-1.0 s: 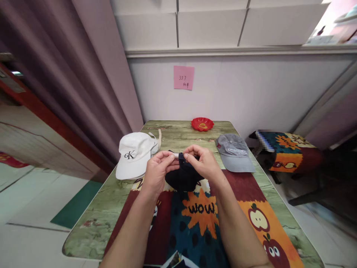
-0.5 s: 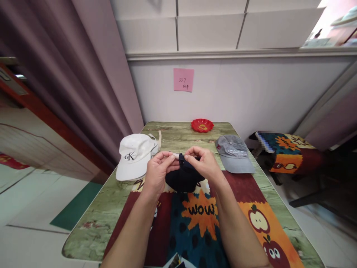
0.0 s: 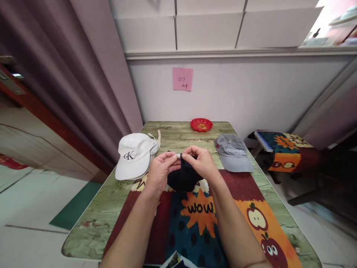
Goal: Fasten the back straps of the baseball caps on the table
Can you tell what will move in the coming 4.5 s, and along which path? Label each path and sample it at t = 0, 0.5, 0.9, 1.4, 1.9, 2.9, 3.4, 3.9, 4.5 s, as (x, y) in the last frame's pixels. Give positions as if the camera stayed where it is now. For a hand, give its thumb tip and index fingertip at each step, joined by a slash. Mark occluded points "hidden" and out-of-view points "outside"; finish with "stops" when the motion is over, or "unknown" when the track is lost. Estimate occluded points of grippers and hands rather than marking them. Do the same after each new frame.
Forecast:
left hand: (180, 156)/(176, 155) (178, 156)/(174, 156) (179, 158)/(175, 157) (180, 159)/(177, 158) (173, 156)/(170, 155) (178, 158)/(175, 158) (178, 158)/(173, 157) (179, 156)/(175, 157) (182, 157)/(184, 157)
right hand: (183, 155)/(183, 157) (186, 155)/(186, 157) (186, 155)/(187, 158) (182, 156)/(183, 158) (189, 158)/(190, 161) (183, 156)/(184, 162) (177, 165)/(181, 159) (179, 163)/(177, 157) (180, 164)/(177, 158)

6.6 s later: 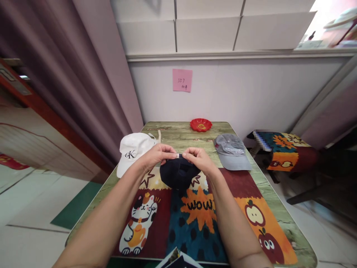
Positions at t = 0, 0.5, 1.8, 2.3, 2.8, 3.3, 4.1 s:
left hand: (179, 157)/(177, 158) (180, 155)/(179, 158) (181, 152)/(176, 157) (180, 153)/(175, 156) (182, 154)/(179, 156) (183, 154)/(180, 159) (157, 160)/(164, 155)
right hand: (182, 155)/(186, 160) (183, 154)/(187, 160) (178, 157)/(177, 152) (179, 156)/(177, 151) (181, 160)/(179, 153) (187, 153)/(189, 159) (204, 157)/(198, 150)

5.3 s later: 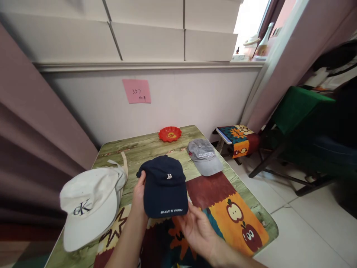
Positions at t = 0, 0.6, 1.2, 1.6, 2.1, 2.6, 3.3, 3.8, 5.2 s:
navy blue baseball cap: (164, 186) (197, 126) (206, 155) (206, 160) stops
white CK baseball cap: (90, 205) (90, 205) (90, 205) (90, 205) (92, 208) (95, 205) (119, 171) (158, 193) (157, 206)
left hand: (148, 172)/(159, 166) (172, 201)/(172, 202) (167, 214)/(170, 213) (156, 223)/(158, 223) (65, 192)/(58, 190) (79, 191)/(75, 190) (94, 169)/(96, 166) (120, 187)/(139, 179) (140, 194)/(138, 194)
right hand: (187, 200)/(183, 194) (215, 139)/(212, 134) (220, 165)/(220, 162) (223, 171)/(226, 176) (177, 160)/(179, 168) (176, 158)/(178, 163) (155, 174)/(154, 164) (165, 164)/(149, 173) (157, 208)/(166, 197)

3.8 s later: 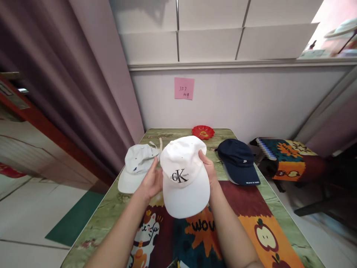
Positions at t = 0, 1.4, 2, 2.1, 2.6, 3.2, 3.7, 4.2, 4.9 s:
white CK baseball cap: (185, 175) (182, 185) (182, 181) (182, 181) (178, 179) (179, 177) stops
left hand: (159, 156)/(173, 156) (173, 166)/(171, 166) (173, 165)/(173, 163) (174, 163)/(172, 160) (178, 166)/(171, 167) (171, 161)/(168, 162) (174, 162)/(173, 162) (175, 162)/(173, 162) (177, 164)/(174, 164)
right hand: (197, 150)/(182, 154) (184, 182)/(192, 178) (178, 172)/(181, 170) (178, 168)/(181, 170) (176, 167)/(173, 168) (188, 159)/(183, 161) (182, 162)/(183, 166) (182, 164)/(182, 167) (181, 164)/(181, 167)

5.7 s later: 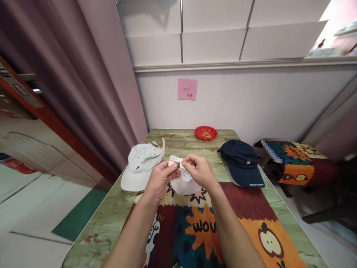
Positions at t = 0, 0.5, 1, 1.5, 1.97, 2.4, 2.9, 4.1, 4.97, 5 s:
left hand: (180, 164)/(177, 165) (174, 161)/(171, 163) (181, 165)/(178, 166) (184, 168)/(181, 167) (180, 167)/(176, 166) (184, 168)/(182, 168) (185, 170)/(181, 168) (184, 165)/(182, 166) (170, 154)/(174, 153) (170, 155)/(175, 152)
right hand: (184, 163)/(183, 166) (189, 162)/(186, 167) (185, 168)/(185, 168) (182, 171)/(180, 169) (187, 165)/(185, 168) (181, 170)/(181, 170) (185, 170)/(181, 171) (186, 166)/(184, 167) (204, 156)/(203, 162) (205, 154)/(203, 160)

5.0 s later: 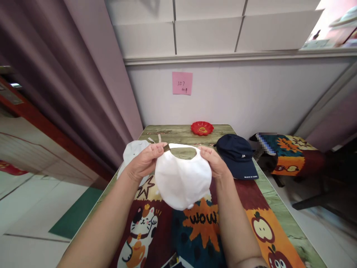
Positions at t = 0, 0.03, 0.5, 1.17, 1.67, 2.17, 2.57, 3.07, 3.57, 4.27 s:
white CK baseball cap: (183, 177) (184, 178) (176, 184) (182, 172) (187, 166) (184, 163) (180, 155) (213, 135) (239, 142) (237, 150)
left hand: (164, 150)/(168, 149) (164, 151)/(169, 148) (149, 157)/(170, 153) (149, 150)/(172, 143) (161, 149)/(182, 143) (164, 148)/(181, 143) (159, 143)/(174, 139) (183, 157)/(192, 157) (189, 179)/(190, 180) (188, 181)/(190, 180)
right hand: (199, 151)/(198, 157) (200, 150)/(198, 155) (198, 141)/(182, 148) (213, 147)/(186, 142) (217, 145)/(191, 139) unknown

